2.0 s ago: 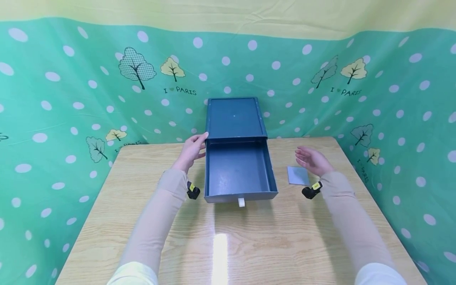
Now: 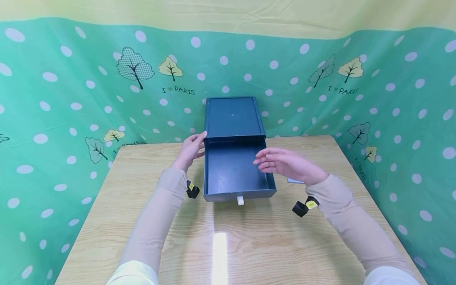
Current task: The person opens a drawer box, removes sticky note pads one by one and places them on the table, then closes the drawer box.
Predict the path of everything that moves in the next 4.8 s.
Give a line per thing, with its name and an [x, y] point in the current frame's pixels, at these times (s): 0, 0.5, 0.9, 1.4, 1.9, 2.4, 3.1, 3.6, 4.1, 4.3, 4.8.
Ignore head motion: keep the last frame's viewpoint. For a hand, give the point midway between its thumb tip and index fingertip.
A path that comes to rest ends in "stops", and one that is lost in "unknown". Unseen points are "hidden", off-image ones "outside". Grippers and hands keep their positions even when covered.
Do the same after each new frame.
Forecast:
right hand: [259, 158] [248, 185] [247, 208] [242, 226] [237, 218] [234, 213] [234, 213] [234, 212] [233, 212] [233, 211] [231, 207]

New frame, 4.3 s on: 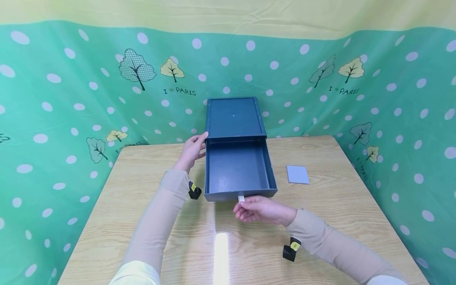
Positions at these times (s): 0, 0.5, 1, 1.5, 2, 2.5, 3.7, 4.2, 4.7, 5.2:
dark blue drawer with white pull tab: [240, 170] [238, 168] [238, 166] [237, 164] [237, 163] [237, 162] [237, 157] [237, 156] stops
right hand: [234, 211] [232, 206] [231, 201] [230, 197] [231, 192] [231, 189] [230, 176] [230, 174] [228, 172] [228, 168]

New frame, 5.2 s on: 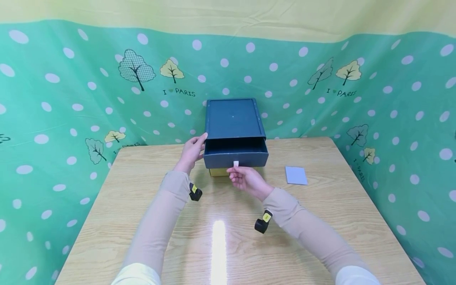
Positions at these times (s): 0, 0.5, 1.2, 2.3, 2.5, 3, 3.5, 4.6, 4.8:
right hand: [228, 169] [228, 165] [228, 161] [228, 156] [229, 154] [229, 152] [228, 151] [230, 155] [232, 158]

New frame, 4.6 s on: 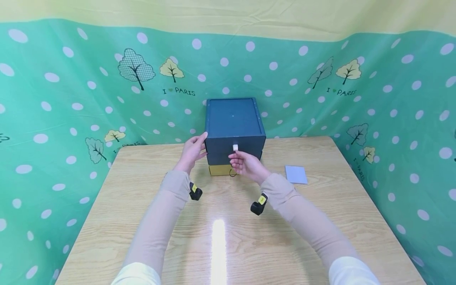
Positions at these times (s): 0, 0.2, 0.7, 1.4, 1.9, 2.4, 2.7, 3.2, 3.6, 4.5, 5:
dark blue drawer with black cord loop: [227, 159] [227, 159] [227, 159] [227, 159] [227, 159] [227, 159] [227, 159] [237, 159] stops
right hand: [230, 154] [232, 158] [235, 169] [236, 177] [237, 171] [233, 163] [232, 164] [231, 165] [231, 165] stops

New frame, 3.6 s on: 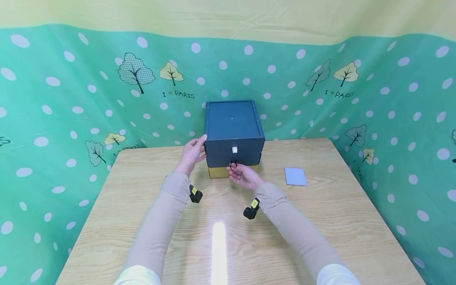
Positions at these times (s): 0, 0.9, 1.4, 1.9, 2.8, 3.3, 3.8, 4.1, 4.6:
right hand: [230, 167] [230, 169] [227, 170] [229, 172] [229, 175] [230, 178] stops

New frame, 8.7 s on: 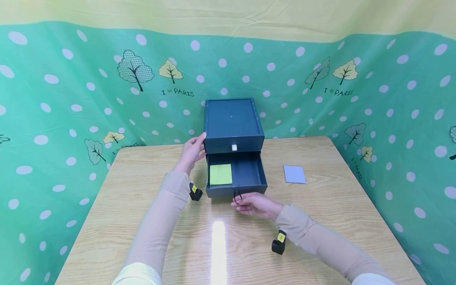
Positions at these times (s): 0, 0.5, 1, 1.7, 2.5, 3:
right hand: [233, 204] [234, 207] [234, 211] [235, 218] [238, 228] [238, 225]

